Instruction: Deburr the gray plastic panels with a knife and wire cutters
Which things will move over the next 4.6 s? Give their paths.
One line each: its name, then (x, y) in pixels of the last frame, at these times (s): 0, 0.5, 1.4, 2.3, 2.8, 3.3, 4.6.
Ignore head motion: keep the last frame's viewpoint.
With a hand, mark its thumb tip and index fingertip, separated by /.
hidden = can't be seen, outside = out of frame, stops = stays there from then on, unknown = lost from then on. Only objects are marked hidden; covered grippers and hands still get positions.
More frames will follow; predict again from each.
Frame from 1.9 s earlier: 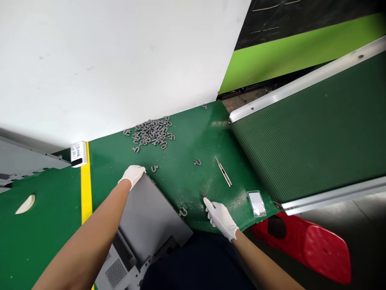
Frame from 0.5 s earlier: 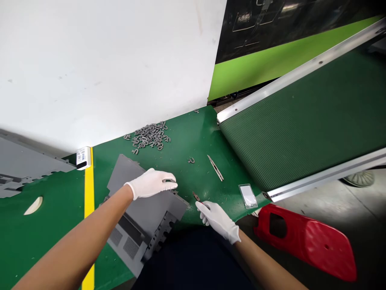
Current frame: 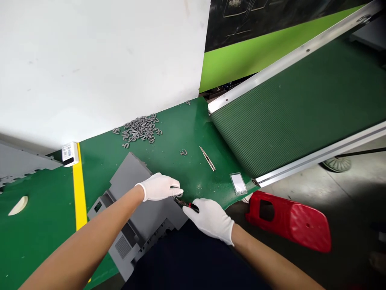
gray plastic panel: (136, 216) (136, 215) (133, 214) (131, 214) (131, 215) (132, 215) (115, 216)
left hand: (182, 189)/(173, 197) (184, 191)/(174, 199) (185, 191)/(176, 198) (185, 191)/(176, 198) (185, 191)/(176, 198) (185, 191)/(177, 198) (185, 201)/(173, 205)
right hand: (186, 207)/(196, 215) (185, 211)/(194, 216) (184, 208)/(195, 214) (185, 212)/(196, 215) (186, 208)/(196, 212) (183, 209)/(196, 213) (174, 206)/(178, 213)

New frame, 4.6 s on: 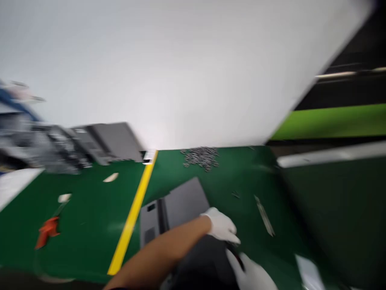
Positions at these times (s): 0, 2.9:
gray plastic panel: (175, 219) (181, 214)
slim metal knife: (264, 216) (251, 198)
left hand: (242, 248)/(226, 244) (174, 153)/(172, 166)
right hand: (222, 244)/(222, 257) (251, 204)/(243, 205)

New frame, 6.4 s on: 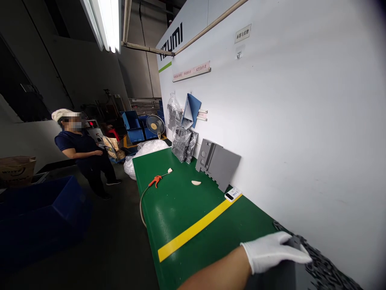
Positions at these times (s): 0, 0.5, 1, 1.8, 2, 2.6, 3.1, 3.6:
gray plastic panel: (280, 272) (279, 289) outside outside outside outside outside outside
slim metal knife: hidden hidden (325, 284) (310, 258) (311, 258) (312, 260) (310, 260) (310, 263)

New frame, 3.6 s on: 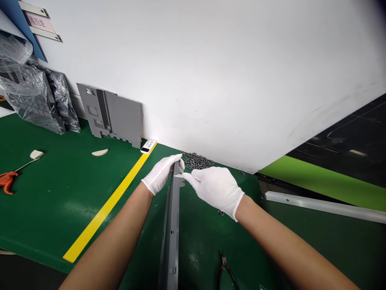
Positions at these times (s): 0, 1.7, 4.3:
gray plastic panel: (172, 232) (180, 251) (175, 262)
slim metal knife: (186, 176) outside hidden
left hand: (182, 154)/(183, 168) (192, 162)/(187, 166) (187, 164)/(183, 167)
right hand: (185, 175)/(199, 187) (208, 289)/outside unknown

